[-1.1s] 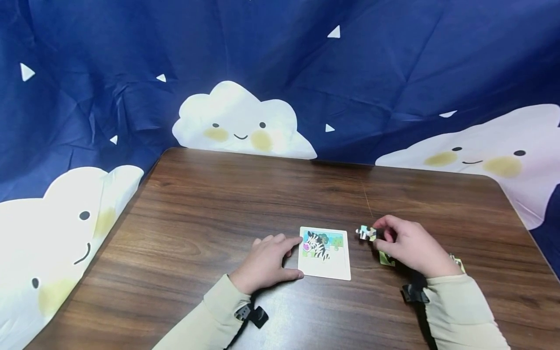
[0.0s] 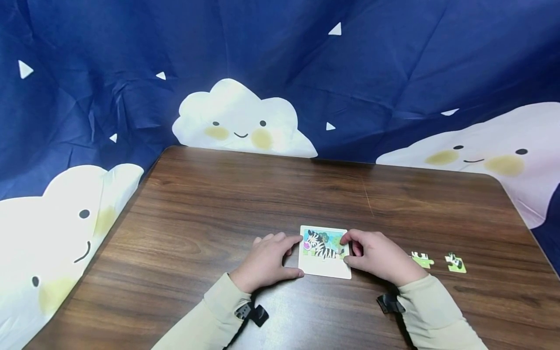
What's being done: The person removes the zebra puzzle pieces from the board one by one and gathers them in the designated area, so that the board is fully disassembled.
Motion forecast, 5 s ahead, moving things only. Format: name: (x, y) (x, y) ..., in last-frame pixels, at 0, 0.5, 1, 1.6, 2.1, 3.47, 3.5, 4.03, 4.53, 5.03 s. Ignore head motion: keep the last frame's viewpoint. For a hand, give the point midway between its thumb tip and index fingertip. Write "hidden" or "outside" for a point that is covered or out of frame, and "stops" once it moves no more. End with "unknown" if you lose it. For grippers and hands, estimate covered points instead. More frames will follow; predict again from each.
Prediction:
green corner puzzle piece with zebra front leg: (387, 259) (387, 259) (388, 255) (371, 256) (338, 258) (310, 260) stops
right hand: (349, 252) (376, 240) (396, 257) (380, 258) (346, 260) (320, 261) (320, 260) (354, 252) (411, 255) (429, 262)

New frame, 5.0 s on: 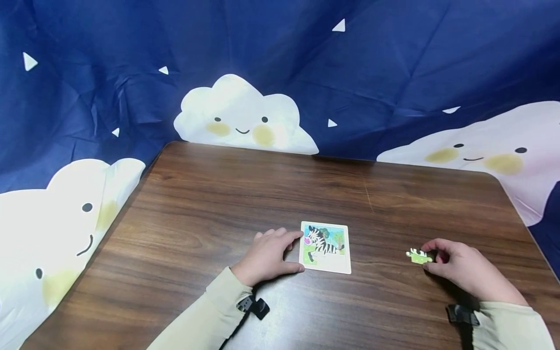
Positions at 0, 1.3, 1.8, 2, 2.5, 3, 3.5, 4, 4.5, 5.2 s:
green edge puzzle piece with zebra belly: (419, 257) (324, 260) stops
green corner puzzle piece with zebra hind leg: (453, 259) (453, 259) (453, 259) (453, 259) (453, 259) (451, 266) (431, 263) (349, 263) (340, 260) (338, 258)
right hand: (428, 259) (336, 260) (351, 255) (382, 253) (461, 260) (464, 268) (437, 268) (362, 265) (351, 262) (334, 262)

